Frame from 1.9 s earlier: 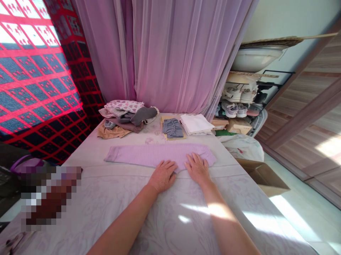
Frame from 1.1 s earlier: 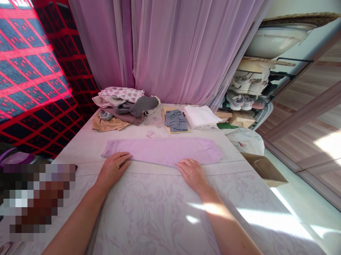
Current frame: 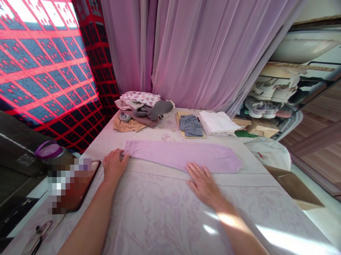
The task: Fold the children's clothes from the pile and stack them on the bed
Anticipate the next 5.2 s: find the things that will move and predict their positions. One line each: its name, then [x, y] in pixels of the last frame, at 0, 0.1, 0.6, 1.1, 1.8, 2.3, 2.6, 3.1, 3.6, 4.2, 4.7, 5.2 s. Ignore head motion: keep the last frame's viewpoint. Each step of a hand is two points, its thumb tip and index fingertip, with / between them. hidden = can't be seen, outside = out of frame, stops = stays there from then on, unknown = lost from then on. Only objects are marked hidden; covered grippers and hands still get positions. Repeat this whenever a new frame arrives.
right hand: [188, 180]/[184, 167] [187, 181]/[184, 167] [175, 158]/[172, 149] [168, 161]/[168, 153] [145, 150]/[147, 142] [144, 142]/[144, 143] [144, 140]/[144, 142] [136, 148]/[139, 140] [153, 149]/[156, 141] [186, 148]/[189, 143] [212, 146]/[211, 145] [217, 148]/[215, 145]

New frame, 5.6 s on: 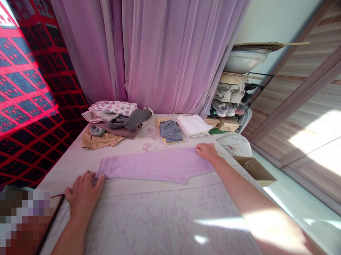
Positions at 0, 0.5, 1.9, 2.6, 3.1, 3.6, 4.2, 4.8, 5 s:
right hand: [198, 148]/[196, 151] [195, 148]/[194, 150] [187, 154]/[188, 147] [169, 165]/[171, 156] [146, 171]/[149, 159] [111, 175]/[116, 163] [111, 169]/[116, 159] [166, 159]/[168, 151] [171, 158]/[173, 151]

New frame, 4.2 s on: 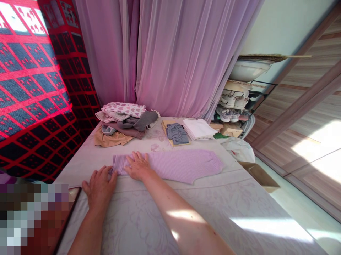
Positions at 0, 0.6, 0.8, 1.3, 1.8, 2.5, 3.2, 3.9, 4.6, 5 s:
lilac ribbed children's pants: [169, 164] [169, 164] [169, 164] [169, 164] [169, 164] [169, 164] [169, 164] [169, 164] [171, 164] [178, 165]
left hand: [114, 171]/[111, 167] [114, 171]/[111, 167] [114, 171]/[110, 167] [113, 170]/[110, 167] [114, 170]/[110, 168] [113, 171]/[109, 168] [113, 169]/[108, 168] [114, 170]/[105, 169] [115, 164]/[111, 164] [148, 156]/[146, 153]
right hand: [123, 166]/[126, 157] [173, 159]/[175, 152] [178, 159]/[179, 152] [184, 158]/[185, 151] [193, 157]/[194, 151] [191, 164]/[192, 156] [179, 175]/[178, 164] [173, 188]/[168, 174] [193, 166]/[189, 162] [194, 165]/[190, 163]

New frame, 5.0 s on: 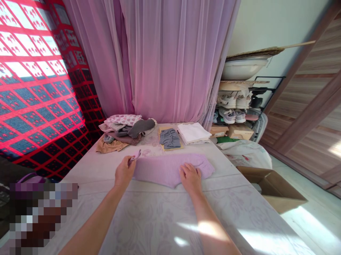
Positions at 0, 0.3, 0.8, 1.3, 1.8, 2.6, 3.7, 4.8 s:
lilac ribbed children's pants: [165, 169] [169, 170] [172, 170] [172, 170] [172, 170] [171, 165] [173, 164] [177, 167]
left hand: [134, 160]/[134, 158] [154, 167]/[154, 165] [163, 168]/[163, 167] [150, 165]/[152, 159] [145, 161]/[146, 156] [147, 167]/[147, 165] [158, 169]/[153, 159] [152, 156]/[148, 160]
right hand: [182, 170]/[179, 167] [182, 170]/[179, 168] [182, 169]/[180, 167] [182, 170]/[179, 167] [181, 170]/[179, 168] [170, 172]/[165, 167] [171, 172]/[167, 170] [149, 173]/[153, 156]

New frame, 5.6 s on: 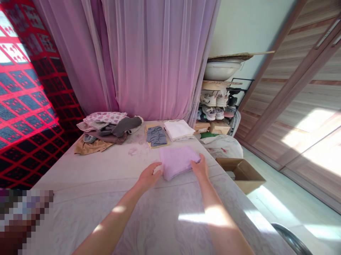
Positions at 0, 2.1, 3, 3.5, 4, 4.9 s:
lilac ribbed children's pants: [179, 161] hidden [153, 131] stops
left hand: [161, 169]/[162, 164] [127, 171]/[127, 164] [125, 172]/[127, 164] [126, 172]/[128, 165] [126, 172]/[128, 165] [113, 164]/[114, 160]

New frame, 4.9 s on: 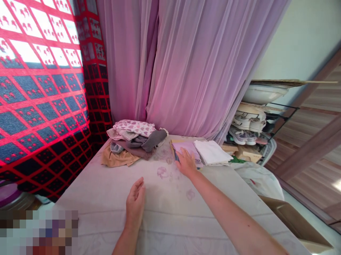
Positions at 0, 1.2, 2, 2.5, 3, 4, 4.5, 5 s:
gray pants with white frilly cuffs: [155, 140] [166, 130] [184, 177] [189, 178] [192, 178] [213, 165] [237, 138] [233, 129]
pale beige garment: hidden [149, 120] [160, 152] [164, 149] [157, 149] stops
left hand: [143, 185]/[143, 180] [129, 183]/[132, 177] [138, 181]/[140, 176] [164, 168]/[157, 164] [137, 148]/[129, 144] [223, 168]/[213, 152] [166, 168]/[162, 161] [200, 181]/[197, 151]
right hand: [177, 161]/[175, 152] [177, 104]/[175, 111] [198, 157]/[198, 161] [186, 207]/[188, 182] [202, 192]/[197, 188] [225, 160]/[220, 151] [311, 102]/[299, 104] unknown

